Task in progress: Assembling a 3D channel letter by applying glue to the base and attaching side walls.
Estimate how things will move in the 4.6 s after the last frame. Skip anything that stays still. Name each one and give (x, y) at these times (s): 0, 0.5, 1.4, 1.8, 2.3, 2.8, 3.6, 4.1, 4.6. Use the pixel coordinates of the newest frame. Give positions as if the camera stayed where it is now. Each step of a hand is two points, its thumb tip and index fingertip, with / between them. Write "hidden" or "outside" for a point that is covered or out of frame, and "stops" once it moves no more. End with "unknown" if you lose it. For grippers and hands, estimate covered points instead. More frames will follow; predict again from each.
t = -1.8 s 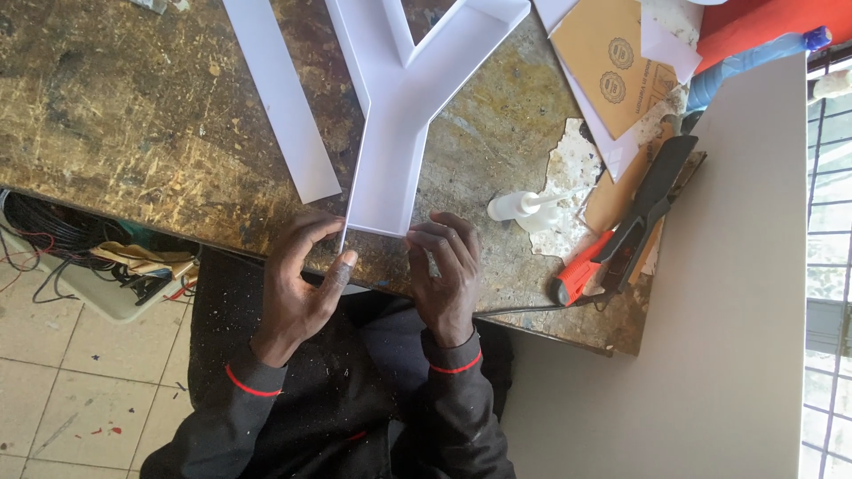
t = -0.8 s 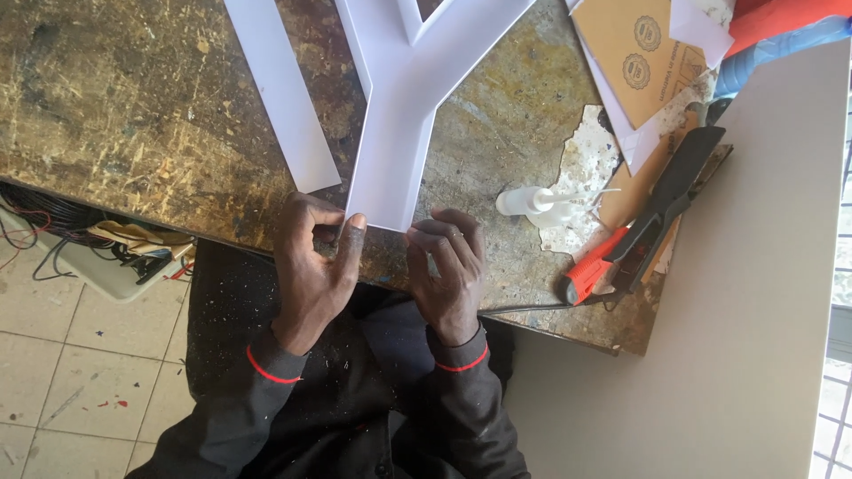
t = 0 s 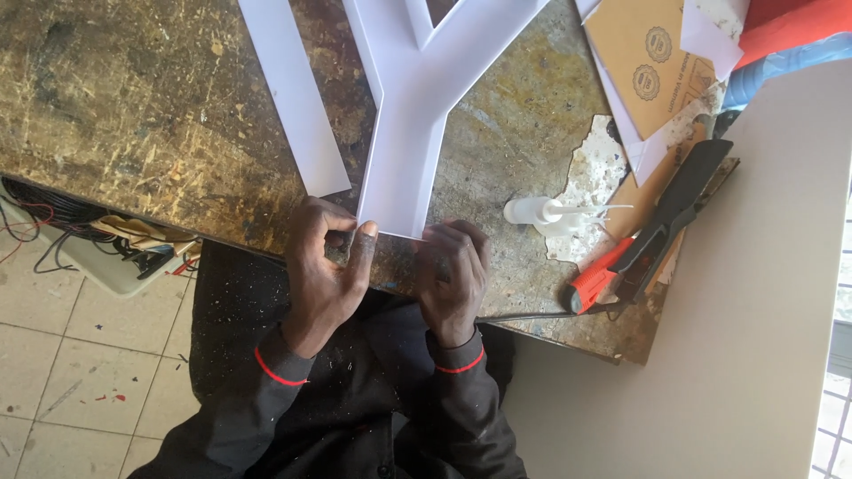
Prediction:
left hand: (369, 222)/(356, 230) (373, 222)/(360, 232) (372, 222)/(359, 231) (372, 222)/(359, 232) (371, 222)/(360, 232) (376, 226)/(359, 234) (373, 226)/(359, 233) (383, 232)/(359, 233) (387, 223)/(358, 232)
right hand: (415, 238)/(420, 235) (417, 235)/(430, 220) (422, 234)/(423, 224) stops

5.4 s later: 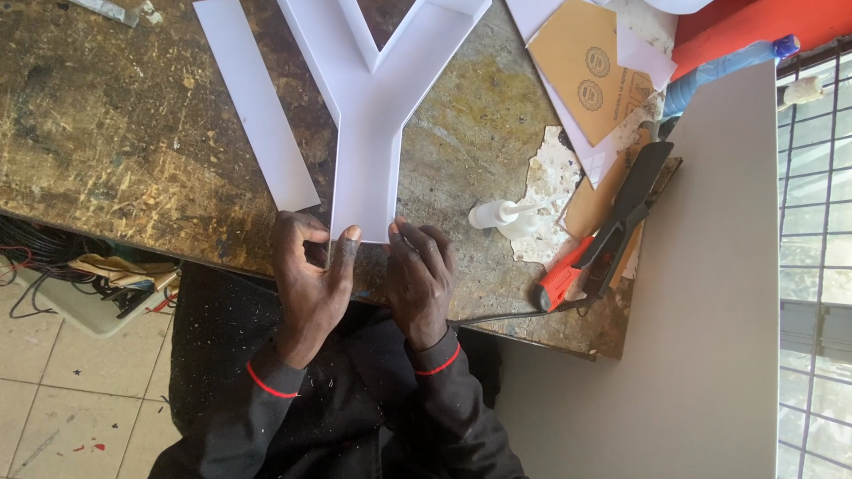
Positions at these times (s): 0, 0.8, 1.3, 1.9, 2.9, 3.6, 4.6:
glue bottle with short nozzle: (519, 225) (519, 224) (499, 294) (452, 278) (448, 278) (452, 263) (412, 189)
glue bottle with long nozzle: (493, 214) (491, 204) (454, 243) stops
left hand: (350, 223)/(326, 239) (352, 230)/(328, 244) (350, 228)/(324, 242) (348, 227)/(324, 242) (351, 233)/(324, 246) (350, 230)/(323, 242) (357, 243)/(328, 248)
right hand: (389, 243)/(389, 227) (506, 224)/(532, 208) (481, 301)/(510, 283) (439, 276)/(467, 258) (437, 277)/(453, 266) (437, 274)/(474, 249) (409, 199)/(424, 187)

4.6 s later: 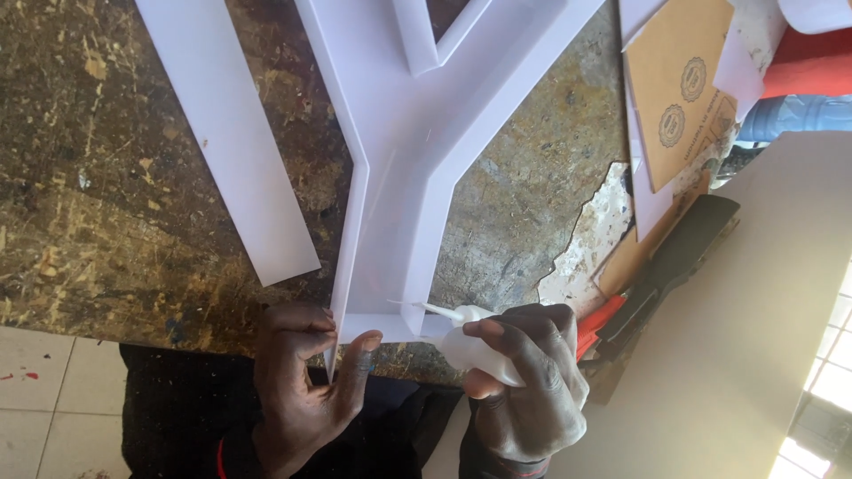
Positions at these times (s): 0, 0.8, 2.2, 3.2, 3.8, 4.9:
white Y-shaped channel letter: (406, 133) (404, 133) (417, 157) (437, 206) (441, 209) (426, 151)
glue bottle with short nozzle: (479, 355) (429, 335) (569, 273) stops
glue bottle with long nozzle: (474, 315) (474, 315) (474, 315) (607, 295) stops
left hand: (369, 339)/(330, 348) (374, 338)/(330, 351) (372, 336)/(332, 355) (375, 338)/(337, 352) (382, 353)/(341, 348) (382, 335)/(355, 336)
right hand: (477, 381)/(486, 325) (410, 355)/(422, 311) (546, 268)/(558, 259) (588, 303)/(624, 290) (416, 394)/(477, 332) (407, 319)/(433, 273)

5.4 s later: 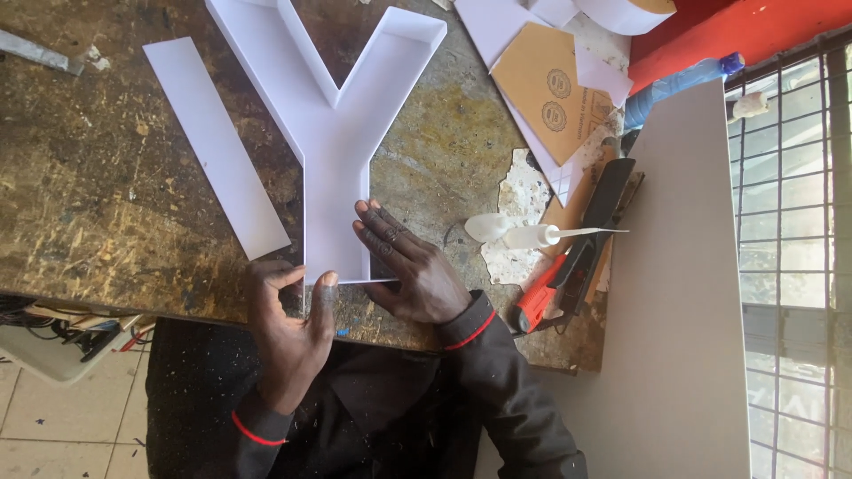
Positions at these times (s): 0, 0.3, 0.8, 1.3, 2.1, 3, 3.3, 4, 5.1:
white Y-shaped channel letter: (335, 144) (337, 150) (336, 152) (336, 149) (330, 146) (311, 175) (312, 182) (311, 180) (270, 171)
left hand: (327, 274)/(305, 277) (328, 278)/(302, 268) (289, 287)/(305, 263) (281, 274)/(321, 254) (296, 234)/(363, 196) (410, 244)/(420, 236) (400, 238)/(423, 237) (410, 225)/(425, 235) (398, 259)/(408, 206)
right hand: (359, 279)/(355, 224) (350, 283)/(349, 230) (349, 282)/(350, 229) (355, 280)/(364, 210) (378, 333)/(397, 291) (431, 315)/(459, 265) (411, 323)/(459, 269) (400, 322)/(455, 262) (381, 283)/(422, 220)

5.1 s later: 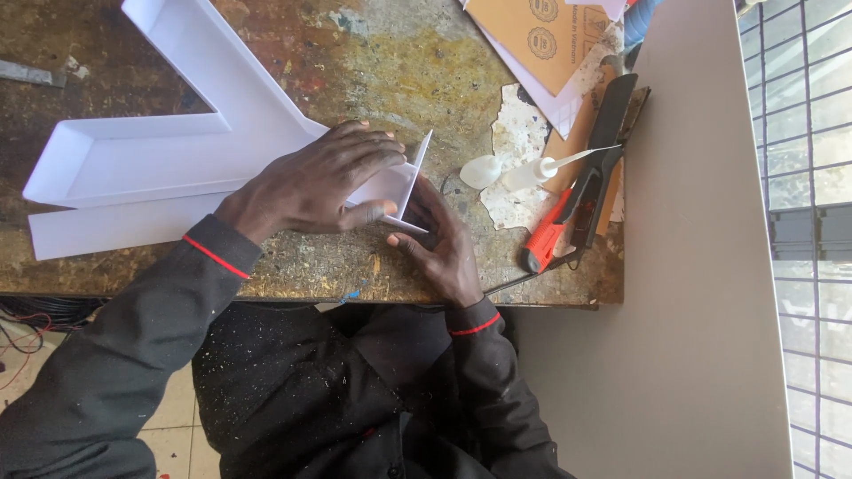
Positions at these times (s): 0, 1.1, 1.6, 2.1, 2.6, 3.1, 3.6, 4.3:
left hand: (396, 213)/(401, 162) (392, 233)/(417, 181) (389, 228)/(412, 188) (384, 225)/(407, 189) (385, 227)/(415, 187) (387, 226)/(410, 187) (377, 228)/(414, 179) (383, 228)/(418, 156)
right hand: (386, 241)/(417, 174) (387, 240)/(418, 177) (384, 239)/(419, 173) (420, 227)/(450, 161) (437, 218)/(452, 160) (541, 237)/(490, 203) (442, 258)/(451, 222) (404, 233)/(430, 177)

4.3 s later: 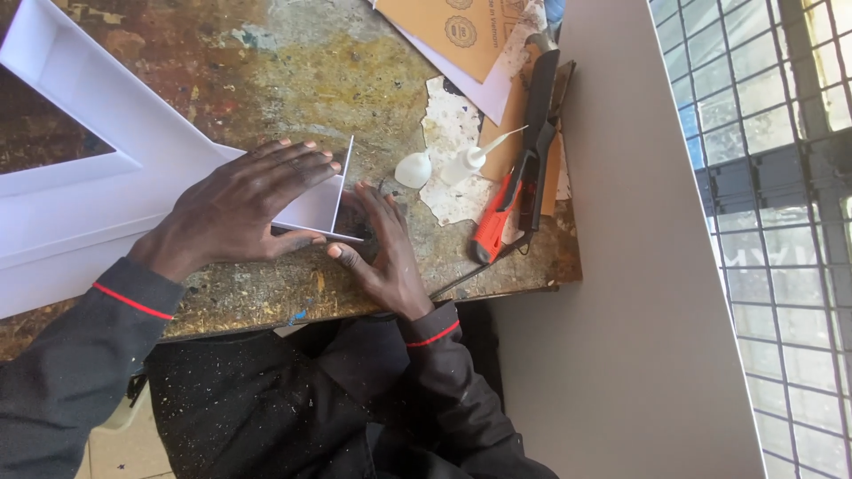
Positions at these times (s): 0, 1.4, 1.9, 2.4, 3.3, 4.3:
left hand: (316, 244)/(335, 167) (319, 215)/(332, 179) (314, 207)/(327, 182) (314, 208)/(329, 181) (315, 202)/(334, 178) (307, 201)/(322, 166)
right hand: (330, 247)/(353, 186) (309, 242)/(354, 180) (363, 236)/(414, 184) (402, 220)/(408, 185) (321, 250)/(365, 185) (368, 223)/(380, 192)

